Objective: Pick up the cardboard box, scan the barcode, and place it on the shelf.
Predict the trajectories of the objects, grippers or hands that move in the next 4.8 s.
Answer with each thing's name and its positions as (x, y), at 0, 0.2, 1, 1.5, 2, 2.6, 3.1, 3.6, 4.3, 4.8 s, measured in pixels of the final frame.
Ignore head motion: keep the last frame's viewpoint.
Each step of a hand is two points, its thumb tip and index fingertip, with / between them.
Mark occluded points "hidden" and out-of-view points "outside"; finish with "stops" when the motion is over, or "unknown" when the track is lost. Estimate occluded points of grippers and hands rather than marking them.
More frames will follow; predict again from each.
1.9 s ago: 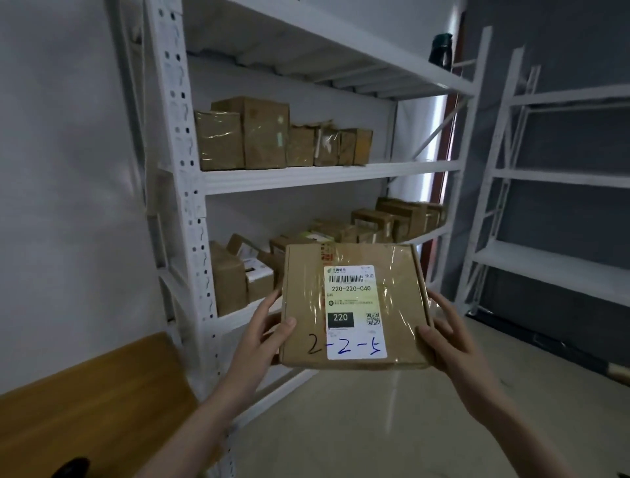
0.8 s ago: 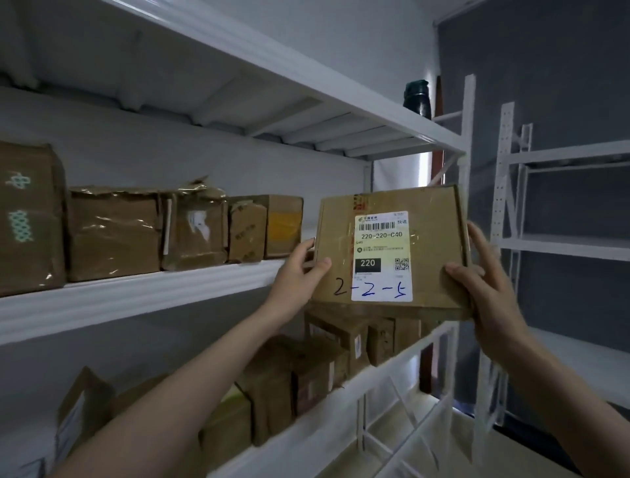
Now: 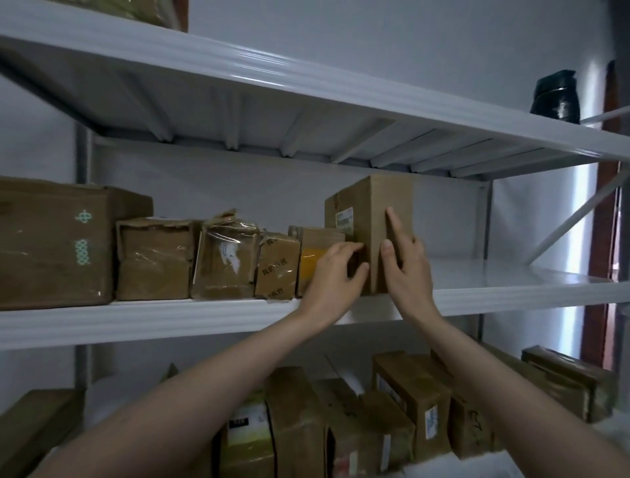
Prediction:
flat cardboard box marked 2-2-5: (369, 229) (365, 236) (311, 228) hidden hidden hidden hidden hidden hidden hidden
left hand: (366, 260)/(362, 235) (368, 260)/(362, 237) outside outside unknown
right hand: (385, 237)/(394, 205) (377, 247)/(386, 213) (125, 426)/(121, 402) outside unknown

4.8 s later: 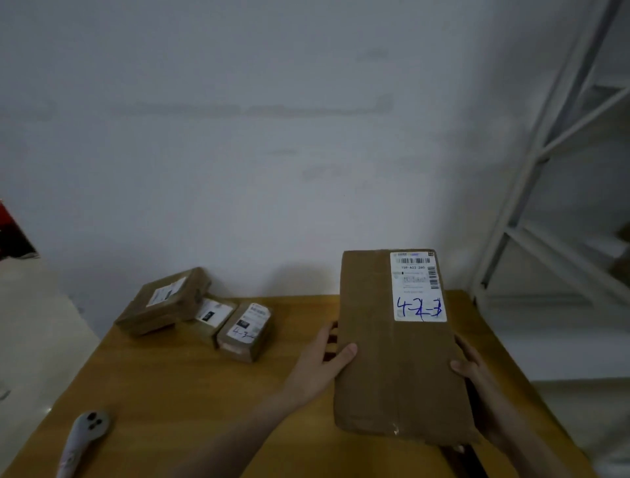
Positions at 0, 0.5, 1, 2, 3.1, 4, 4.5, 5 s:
long cardboard box marked 4-2-3: (399, 345) (451, 377) (389, 366) (402, 370) (337, 369) (459, 389) outside hidden
black handheld barcode scanner: (465, 461) (465, 461) (466, 449) (495, 348) (410, 427) (416, 435) (420, 439) (420, 439)
left hand: (358, 342)/(347, 317) (427, 383)/(408, 354) (375, 381)/(346, 345) (385, 389)/(358, 337) (302, 371)/(288, 335) (433, 400)/(413, 347) outside unknown
right hand: (452, 376)/(437, 329) (536, 383)/(502, 366) (440, 459)/(454, 468) (466, 355)/(469, 341) (400, 433)/(407, 438) (560, 449)/(549, 408) unknown

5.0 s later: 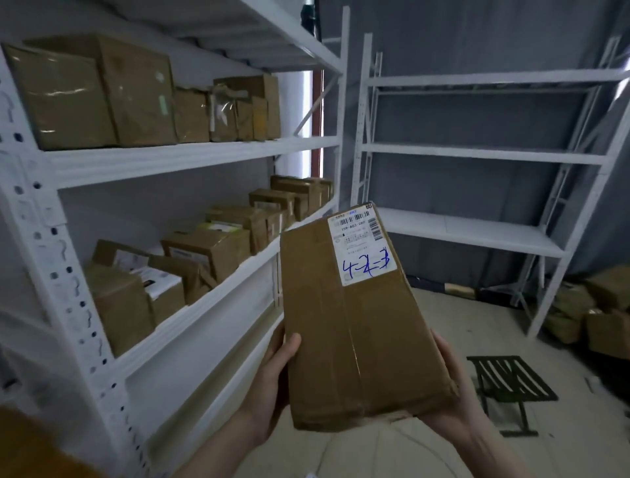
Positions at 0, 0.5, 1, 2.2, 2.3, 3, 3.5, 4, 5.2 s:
long cardboard box marked 4-2-3: (356, 320) (353, 175) (342, 133) (285, 112) (284, 112) hidden hidden hidden hidden
left hand: (303, 337)/(309, 319) (318, 167)/(310, 152) (325, 126)/(322, 117) (277, 120)/(277, 100) (278, 131)/(278, 114) (195, 326)/(173, 322) outside unknown
right hand: (432, 350)/(405, 339) (412, 200)/(390, 183) (364, 119)/(357, 119) (290, 111)/(282, 103) (288, 118)/(283, 109) (220, 274)/(210, 272) outside outside unknown

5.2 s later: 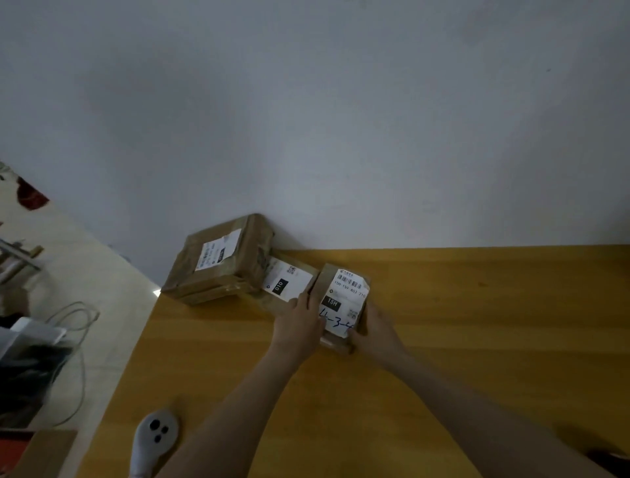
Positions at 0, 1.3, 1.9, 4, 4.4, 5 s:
small cardboard box marked 4-3-4: (340, 306) (618, 448) outside outside outside hidden
black handheld barcode scanner: (608, 463) (608, 463) outside (616, 458) stops
left hand: (326, 311)/(316, 287) outside/(509, 383) outside outside outside unknown
right hand: (342, 328)/(355, 300) outside outside unknown

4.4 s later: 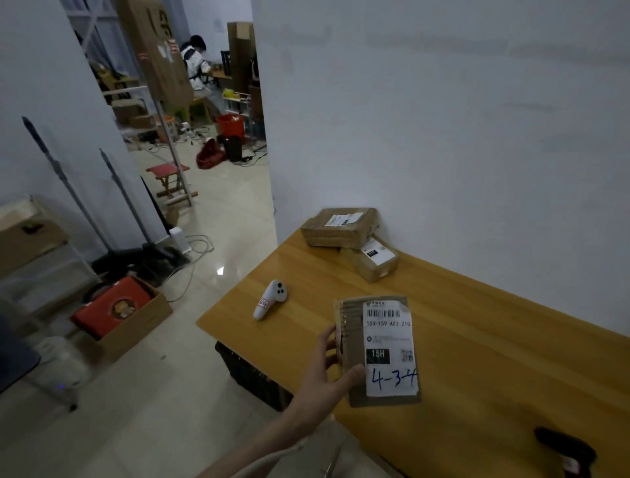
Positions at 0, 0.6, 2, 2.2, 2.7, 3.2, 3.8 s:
small cardboard box marked 4-3-4: (378, 351) (317, 394) hidden hidden hidden hidden hidden
left hand: (370, 365)/(341, 319) (292, 414)/(280, 335) unknown

